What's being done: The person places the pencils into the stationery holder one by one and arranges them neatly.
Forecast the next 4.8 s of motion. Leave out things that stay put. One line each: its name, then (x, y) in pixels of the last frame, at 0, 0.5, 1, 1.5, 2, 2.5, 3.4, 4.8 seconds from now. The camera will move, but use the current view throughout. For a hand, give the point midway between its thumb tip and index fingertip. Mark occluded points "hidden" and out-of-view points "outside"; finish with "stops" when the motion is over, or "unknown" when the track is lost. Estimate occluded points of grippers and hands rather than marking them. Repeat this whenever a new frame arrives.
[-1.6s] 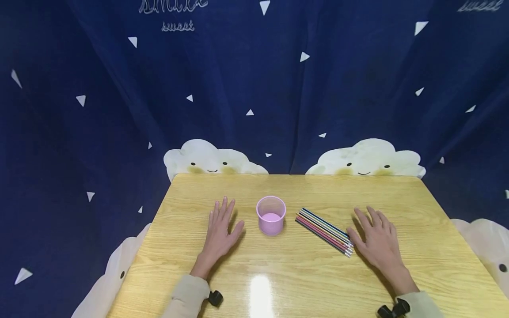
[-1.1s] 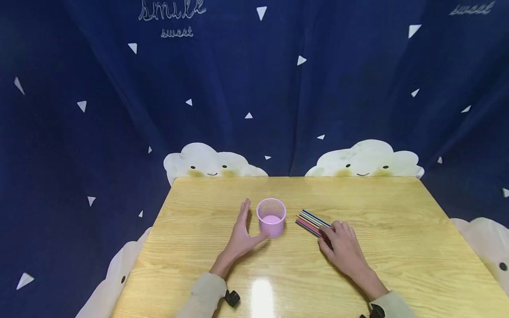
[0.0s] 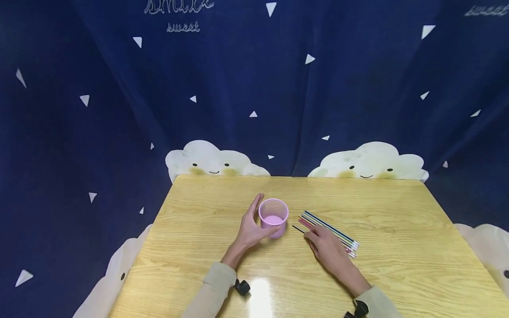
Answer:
black striped pencil: (302, 231) (301, 231) (302, 232) (303, 231) (302, 230) (305, 219) (300, 212) (271, 203)
dark blue striped pencil: (331, 227) (331, 227) (331, 224) (336, 215) (340, 202) stops
right hand: (308, 237) (306, 238) (307, 237) (307, 237) (305, 236) (305, 225) (300, 208) (273, 199)

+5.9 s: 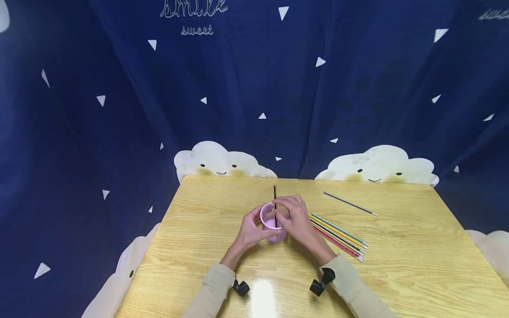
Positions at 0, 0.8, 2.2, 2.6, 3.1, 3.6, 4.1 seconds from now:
right hand: (276, 207) (275, 206) (305, 218) (314, 228) (318, 237) stops

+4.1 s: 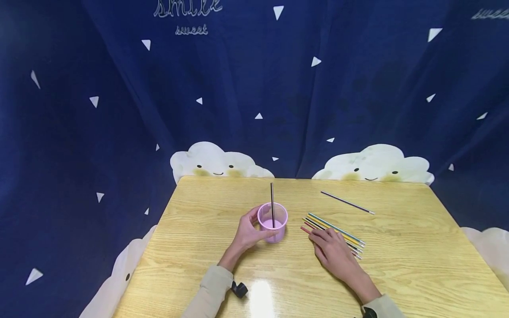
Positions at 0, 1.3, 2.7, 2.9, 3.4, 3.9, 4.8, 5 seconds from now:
red pencil: (307, 231) (307, 233) (308, 221) (313, 229) (309, 221) (304, 202) (284, 200) (282, 203)
right hand: (313, 240) (312, 241) (308, 226) (308, 223) (307, 214) (305, 196) (286, 195) (283, 198)

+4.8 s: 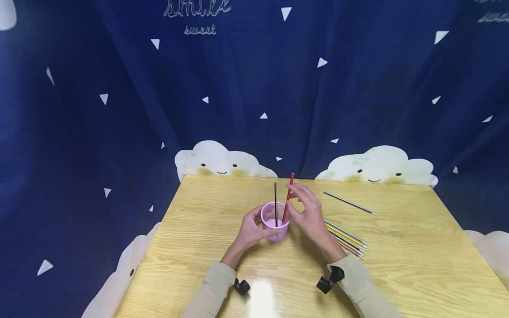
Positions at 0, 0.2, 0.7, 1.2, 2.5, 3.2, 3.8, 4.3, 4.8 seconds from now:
red pencil: (288, 200) (286, 202) (282, 206) (281, 206) (275, 206) stops
red and black striped pencil: (339, 243) (339, 243) (339, 243) (339, 243) (339, 243) (339, 243) (339, 243) (312, 226) (313, 230)
right hand: (290, 194) (287, 197) (282, 201) (280, 200) (289, 206) (307, 219) (315, 232) (316, 235) (315, 236)

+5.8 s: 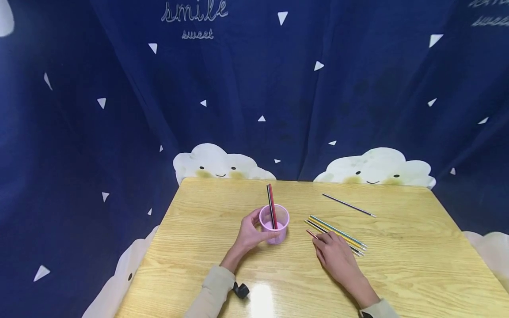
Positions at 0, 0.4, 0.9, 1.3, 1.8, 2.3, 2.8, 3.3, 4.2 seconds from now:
red and black striped pencil: (313, 236) (313, 236) (313, 235) (313, 234) (310, 230) (312, 239) (305, 224) (302, 207) (287, 202)
right hand: (316, 242) (317, 241) (318, 241) (316, 242) (314, 235) (308, 227) (304, 215) (304, 197) (289, 192)

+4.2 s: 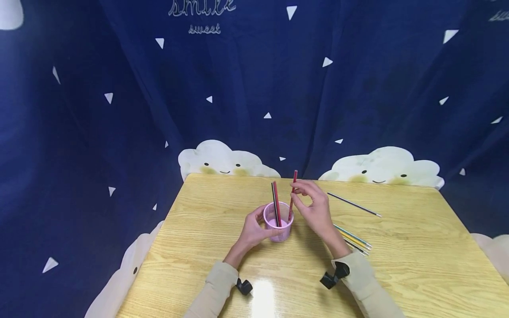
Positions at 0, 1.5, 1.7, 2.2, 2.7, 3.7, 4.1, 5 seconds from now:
red and black striped pencil: (292, 200) (279, 206) stops
yellow and black striped pencil: (334, 234) (334, 234) (334, 234) (334, 234) (334, 234) (334, 234) (311, 223) (315, 230)
right hand: (294, 190) (280, 201) (282, 202) (294, 206) (309, 216) (322, 233) (321, 235) (319, 239)

